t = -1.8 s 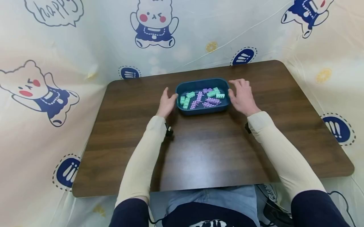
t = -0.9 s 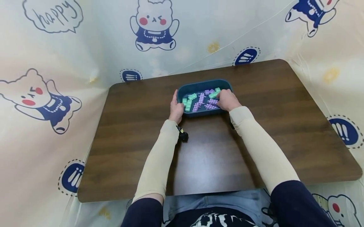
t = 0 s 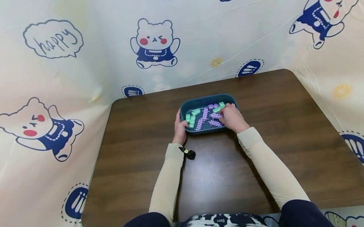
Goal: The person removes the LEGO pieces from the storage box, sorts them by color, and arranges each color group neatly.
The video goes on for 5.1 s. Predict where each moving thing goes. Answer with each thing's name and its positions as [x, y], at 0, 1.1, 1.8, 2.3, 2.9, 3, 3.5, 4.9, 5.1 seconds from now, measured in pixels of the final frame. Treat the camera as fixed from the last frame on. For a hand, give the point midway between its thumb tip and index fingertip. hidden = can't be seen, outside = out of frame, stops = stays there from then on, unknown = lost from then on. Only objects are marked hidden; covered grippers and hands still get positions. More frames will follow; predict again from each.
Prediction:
long purple LEGO piece: [217, 116] [215, 114] [208, 134] [207, 143] stops
right hand: [214, 117] [211, 117] [207, 137] [205, 145] stops

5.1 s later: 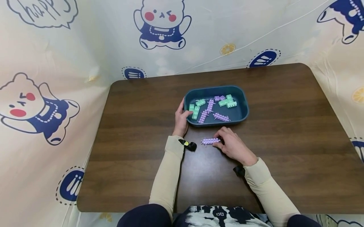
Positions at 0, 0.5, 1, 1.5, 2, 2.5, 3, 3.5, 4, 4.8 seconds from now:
long purple LEGO piece: [221, 117] [221, 117] [221, 117] [221, 117] [221, 117] [219, 117] [220, 117] [220, 115] [220, 113] [222, 108]
right hand: [209, 142] [208, 143] [208, 142] [209, 141] [221, 116] [216, 114] [218, 117] [217, 116] [217, 113] [218, 109]

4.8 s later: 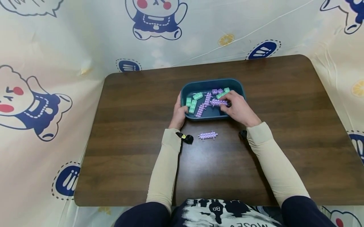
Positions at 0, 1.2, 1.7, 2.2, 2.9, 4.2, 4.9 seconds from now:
long purple LEGO piece: [219, 103] [228, 108] [232, 117] [233, 125] [231, 131] stops
right hand: [215, 103] [224, 109] [228, 119] [229, 126] [227, 133] stops

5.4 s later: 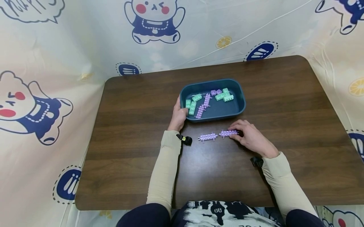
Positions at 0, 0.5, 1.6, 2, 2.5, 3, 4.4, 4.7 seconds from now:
right hand: [224, 134] [224, 134] [228, 113] [219, 96] [212, 95] [211, 95] [208, 101] [208, 101]

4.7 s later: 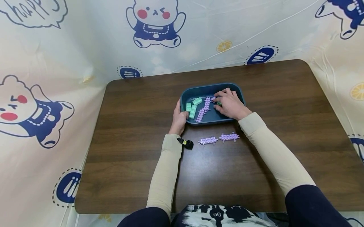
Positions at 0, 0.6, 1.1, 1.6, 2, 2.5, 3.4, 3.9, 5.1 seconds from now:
small square purple LEGO brick: [213, 98] [216, 97] [224, 94] [223, 95] [229, 99] [235, 107] [250, 117] [248, 128] [246, 134]
right hand: [208, 104] [210, 101] [215, 95] [217, 95] [223, 100] [228, 108] [243, 120] [241, 129] [239, 137]

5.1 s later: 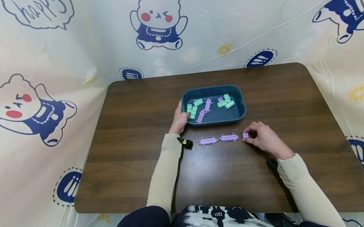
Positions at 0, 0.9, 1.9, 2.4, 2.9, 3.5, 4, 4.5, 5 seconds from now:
right hand: [239, 137] [237, 138] [237, 137] [237, 124] [201, 110] [195, 111] [195, 111] [195, 111] [197, 113]

